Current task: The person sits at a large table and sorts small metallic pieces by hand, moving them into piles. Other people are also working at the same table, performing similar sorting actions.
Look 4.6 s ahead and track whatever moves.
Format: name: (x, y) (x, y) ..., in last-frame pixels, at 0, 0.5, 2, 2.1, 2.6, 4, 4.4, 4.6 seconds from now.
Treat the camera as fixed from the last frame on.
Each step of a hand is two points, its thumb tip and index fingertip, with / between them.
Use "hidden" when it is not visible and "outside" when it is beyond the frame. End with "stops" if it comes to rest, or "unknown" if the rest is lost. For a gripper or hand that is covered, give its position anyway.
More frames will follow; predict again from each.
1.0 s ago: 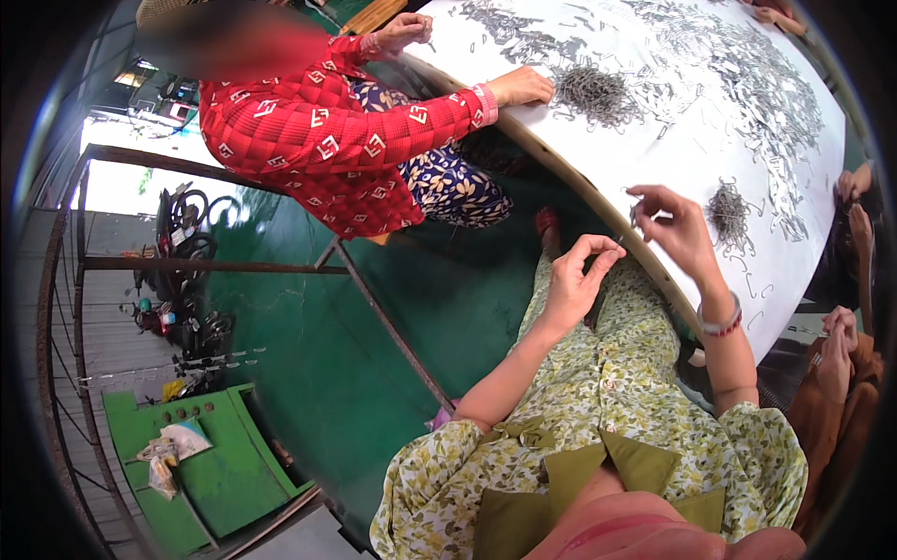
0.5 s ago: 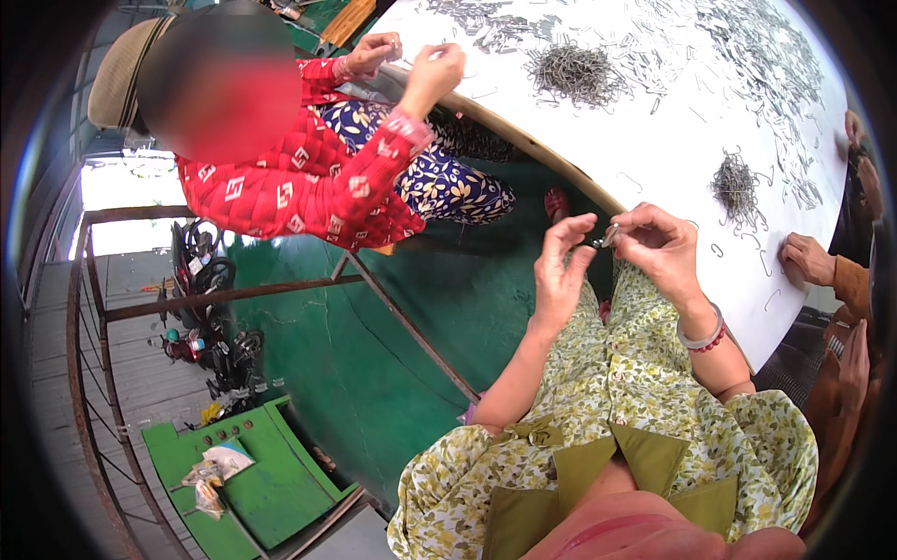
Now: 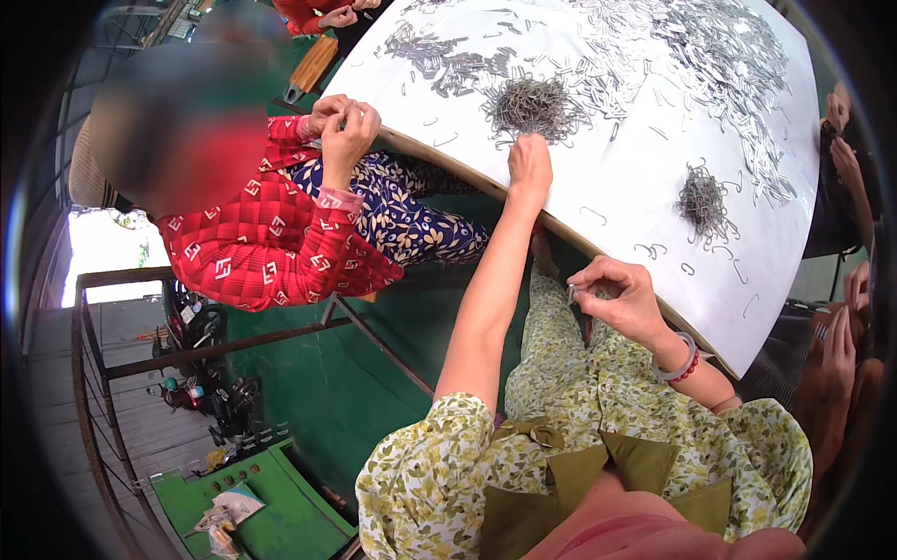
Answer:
chain of linked metal hooks: (572, 294) (574, 293) hidden hidden (577, 279) (557, 298) (562, 273) (549, 275)
small metal hook: hidden hidden hidden hidden hidden (541, 167) (552, 245) (534, 236)
left hand: (543, 147)/(537, 149) (538, 162)/(541, 158) (561, 309)/(561, 304) (566, 305)/(563, 299) (565, 303)/(561, 297) (541, 182)/(542, 178) (554, 266)/(550, 253) (542, 254)/(539, 246)
right hand: (581, 294)/(573, 283) (585, 293)/(575, 282) (659, 117)/(661, 114) (641, 135)/(636, 125) (589, 274)/(583, 258) (571, 300)/(563, 288) (572, 258)/(566, 239) (558, 258)/(551, 234)

